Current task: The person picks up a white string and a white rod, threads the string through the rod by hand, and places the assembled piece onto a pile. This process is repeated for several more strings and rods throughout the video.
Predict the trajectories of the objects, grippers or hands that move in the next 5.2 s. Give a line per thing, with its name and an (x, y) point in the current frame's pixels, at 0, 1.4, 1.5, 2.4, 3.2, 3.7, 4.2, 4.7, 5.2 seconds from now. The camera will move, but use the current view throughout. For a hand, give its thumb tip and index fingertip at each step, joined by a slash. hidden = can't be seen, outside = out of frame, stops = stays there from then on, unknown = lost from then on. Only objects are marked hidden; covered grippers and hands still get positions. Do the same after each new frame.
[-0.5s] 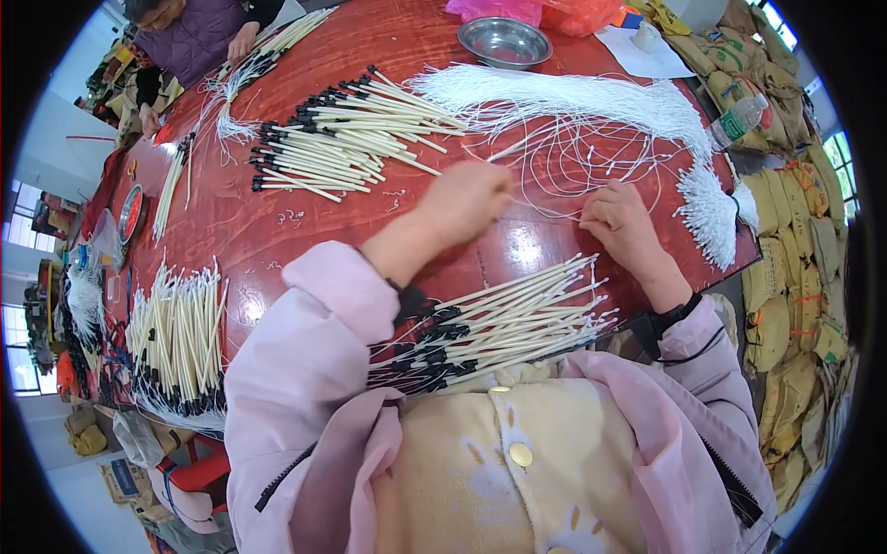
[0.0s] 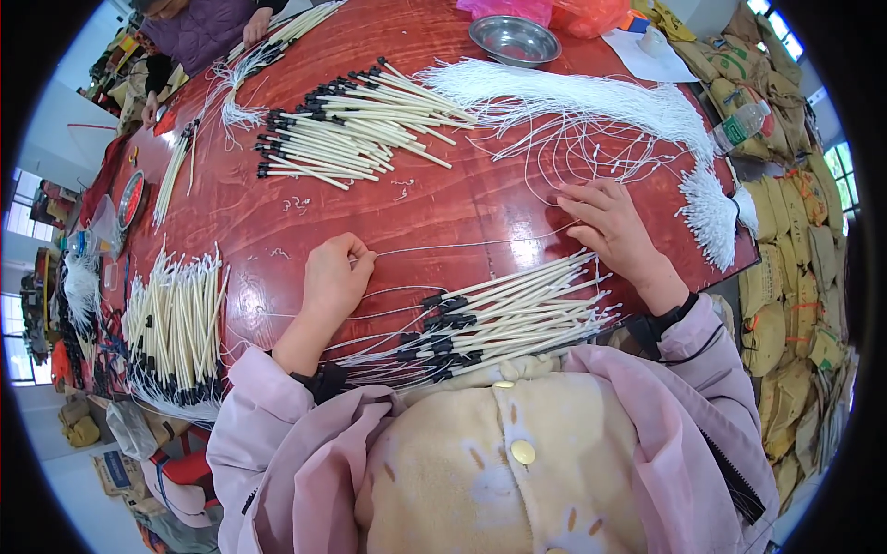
white string: (478, 244) (448, 255) (449, 254) (438, 254) (438, 243) (442, 242) (492, 227) (336, 275) hidden
white rod with black tip: hidden hidden hidden (287, 305) (312, 287) (330, 274) (412, 245) (412, 255) (494, 280)
left hand: (373, 253)/(363, 256) (329, 183)/(330, 172) (328, 181)/(336, 168) (322, 292)/(325, 277) unknown
right hand: (572, 235)/(564, 207) (567, 272)/(553, 230) (567, 272)/(553, 231) (560, 266)/(552, 229) (557, 272)/(552, 230) (553, 277)/(546, 231) (515, 244)/(505, 195) (484, 233)/(483, 230) (580, 299)/(577, 283)

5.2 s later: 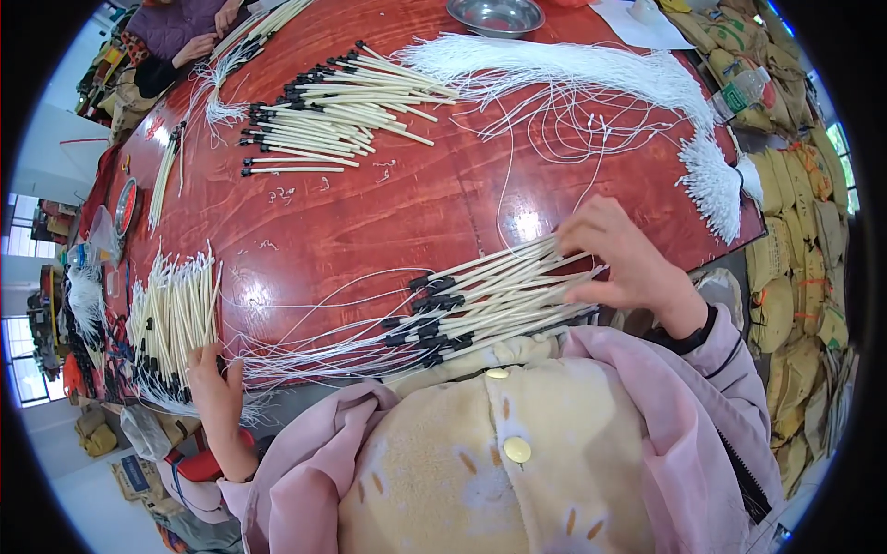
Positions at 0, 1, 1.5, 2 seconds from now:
white string: (582, 198) (526, 188) (464, 202) (437, 207)
left hand: (217, 353)/(210, 341) (491, 185)/(486, 179) (352, 236)/(344, 242) (348, 239)/(342, 245)
right hand: (577, 276)/(573, 259) (565, 204)/(567, 200) (578, 194)/(574, 147) (546, 240)/(534, 179)

